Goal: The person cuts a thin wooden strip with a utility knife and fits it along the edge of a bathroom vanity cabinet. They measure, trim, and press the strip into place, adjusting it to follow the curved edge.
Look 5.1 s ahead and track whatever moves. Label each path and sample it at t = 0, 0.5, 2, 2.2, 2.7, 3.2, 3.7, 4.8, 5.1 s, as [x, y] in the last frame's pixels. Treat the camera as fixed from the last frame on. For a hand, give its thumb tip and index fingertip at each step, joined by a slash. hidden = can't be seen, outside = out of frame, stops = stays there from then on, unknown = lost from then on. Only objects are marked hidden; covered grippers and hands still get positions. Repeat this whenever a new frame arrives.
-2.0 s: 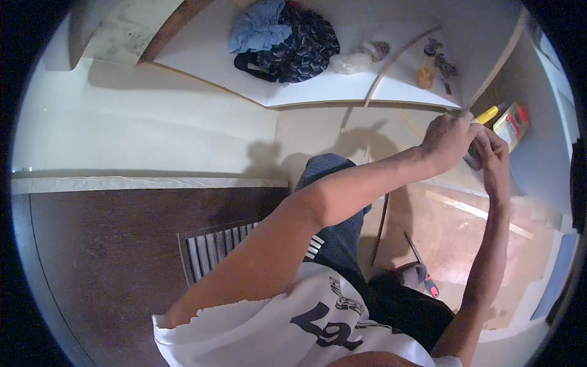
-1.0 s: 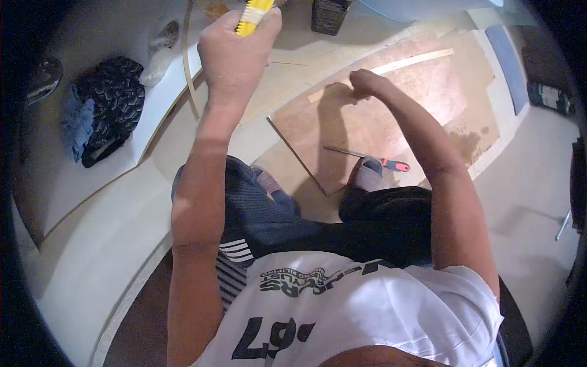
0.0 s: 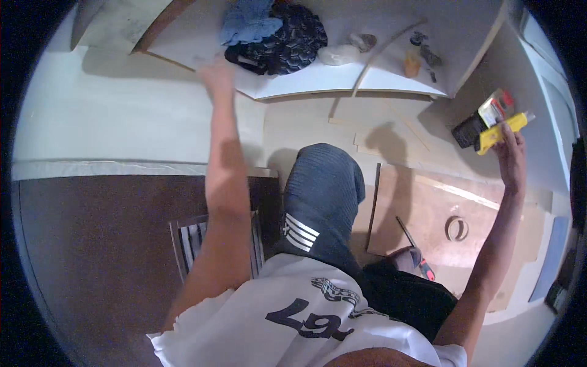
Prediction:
yellow utility knife: [504, 131] [519, 190] [475, 240] stops
thin wooden edging strip: [463, 194] [463, 194] [474, 199] [472, 198] [478, 187] [496, 152] [478, 144] [413, 146] [406, 141]
left hand: [218, 53]/[201, 55] [201, 46]/[191, 40] [312, 129]/[312, 136] [303, 130]/[303, 135] [374, 117]/[371, 109] [299, 165]/[300, 162] [324, 140]/[333, 144] [370, 91]/[373, 95] [362, 85]/[364, 86]
right hand: [505, 127]/[497, 122] [516, 187]/[513, 193] [457, 186]/[460, 183] [455, 190]/[455, 190] [482, 189]/[487, 179] [513, 153]/[506, 145] [546, 176]/[537, 152] [417, 245]/[422, 235] [415, 245]/[417, 241]

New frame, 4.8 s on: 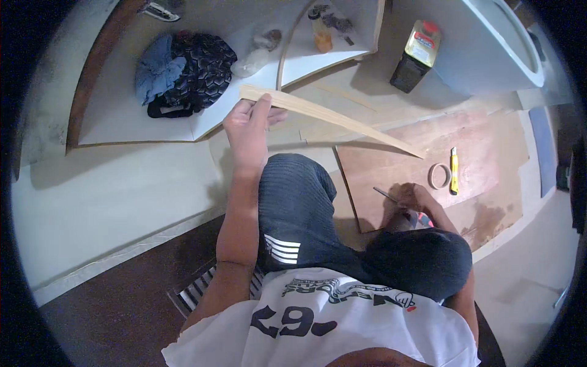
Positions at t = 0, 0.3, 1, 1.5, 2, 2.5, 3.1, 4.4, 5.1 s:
roll of masking tape: [439, 175] [439, 175] [439, 175] [439, 175] [439, 175] [439, 175] [443, 174] [466, 142] [466, 142]
thin wooden edging strip: [338, 119] [329, 118] [332, 116] [327, 123] [327, 124] [293, 89] [294, 108] [261, 157] [255, 148]
metal file with red and black handle: [402, 205] [397, 208] [415, 188] [418, 189] [419, 188] [419, 188] [425, 188] [454, 142] [454, 142]
left hand: [265, 95]/[271, 96] [255, 94]/[259, 93] [238, 88]/[241, 87] [230, 89]/[233, 92] [234, 89]/[235, 92] [188, 106]/[189, 104] [174, 122]/[180, 116] [157, 159]/[164, 156] [123, 152]/[131, 150]
right hand: [400, 203]/[400, 191] [398, 204]/[398, 199] [407, 182]/[407, 181] [386, 172]/[383, 174] [356, 222]/[352, 211] [355, 220]/[354, 212] [420, 190]/[421, 181] [436, 149]/[443, 137] [429, 153]/[440, 142]

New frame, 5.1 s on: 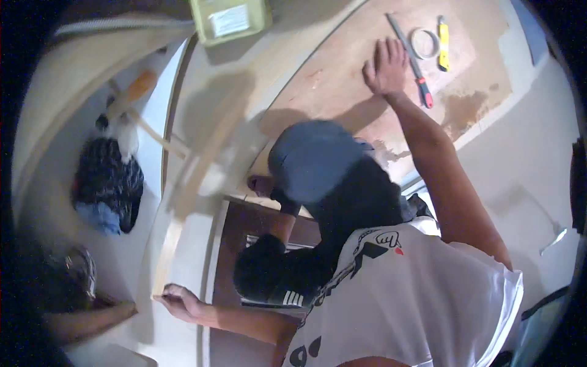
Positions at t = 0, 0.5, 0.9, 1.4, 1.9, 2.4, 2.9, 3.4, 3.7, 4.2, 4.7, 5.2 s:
thin wooden edging strip: [194, 179] [159, 145] [109, 213] [125, 210] [138, 222] [174, 257] [119, 215] [109, 190] [153, 260] [136, 269] [177, 324] [174, 326]
pair of grey-purple slippers: [260, 185] [260, 185] [260, 185] [260, 185] [260, 185] [260, 185] [260, 185] [260, 185] [260, 185] [165, 166] [177, 171] [173, 175]
left hand: [155, 299]/[155, 292] [139, 260]/[135, 256] [146, 258]/[139, 252] [157, 251]/[153, 251] [150, 262]/[143, 253] [171, 261]/[166, 254] [150, 290]/[144, 290] [160, 302]/[153, 294] [176, 310]/[170, 300] [189, 331]/[188, 330] [203, 339]/[196, 334] [199, 347]/[191, 341]
right hand: [369, 61]/[381, 40] [370, 63]/[383, 40] [354, 55]/[355, 36] [332, 54]/[325, 33] [354, 43]/[368, 26] [335, 81]/[318, 74] [380, 104]/[379, 100] [345, 100]/[333, 91] [200, 138]/[184, 132] [178, 165]/[153, 155] [178, 154]/[165, 155] [163, 164]/[157, 161]

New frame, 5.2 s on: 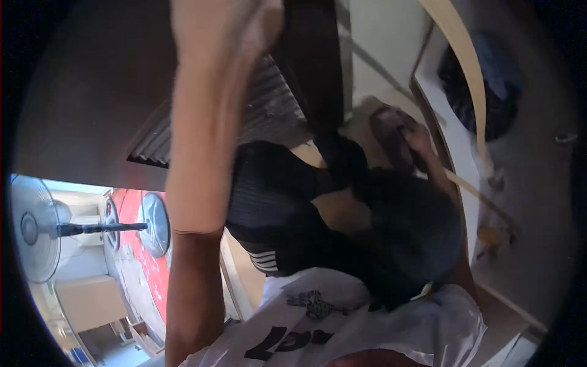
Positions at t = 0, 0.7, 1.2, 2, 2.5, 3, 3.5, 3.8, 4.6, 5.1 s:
thin wooden edging strip: [449, 23] [469, 97] [471, 121] [497, 86] [477, 145] [461, 141] [482, 196] [507, 167] [423, 9] [422, 5]
pair of grey-purple slippers: [394, 136] [162, 207] hidden hidden hidden hidden hidden hidden hidden hidden
right hand: [404, 130]/[408, 124] [207, 219]/[185, 203] [416, 234]/[419, 211] [392, 283]/[404, 281] [461, 301]/[462, 285] [475, 270]/[471, 232] [526, 271]/[523, 256] [529, 190]/[521, 175] outside outside

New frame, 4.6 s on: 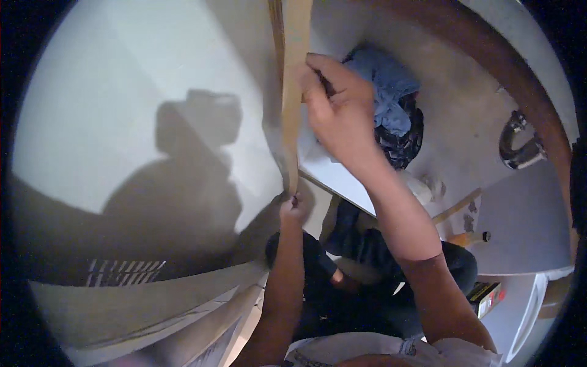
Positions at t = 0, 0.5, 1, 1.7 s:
thin wooden edging strip: [294, 64] [291, 59] [287, 63] [280, 87]
left hand: [288, 196]/[290, 191] [293, 190]/[294, 187] [291, 191]/[294, 188] [290, 184]/[293, 184]
right hand: [302, 73]/[302, 63] [291, 55]/[299, 50] [282, 52]/[290, 48] [277, 32]/[278, 18]

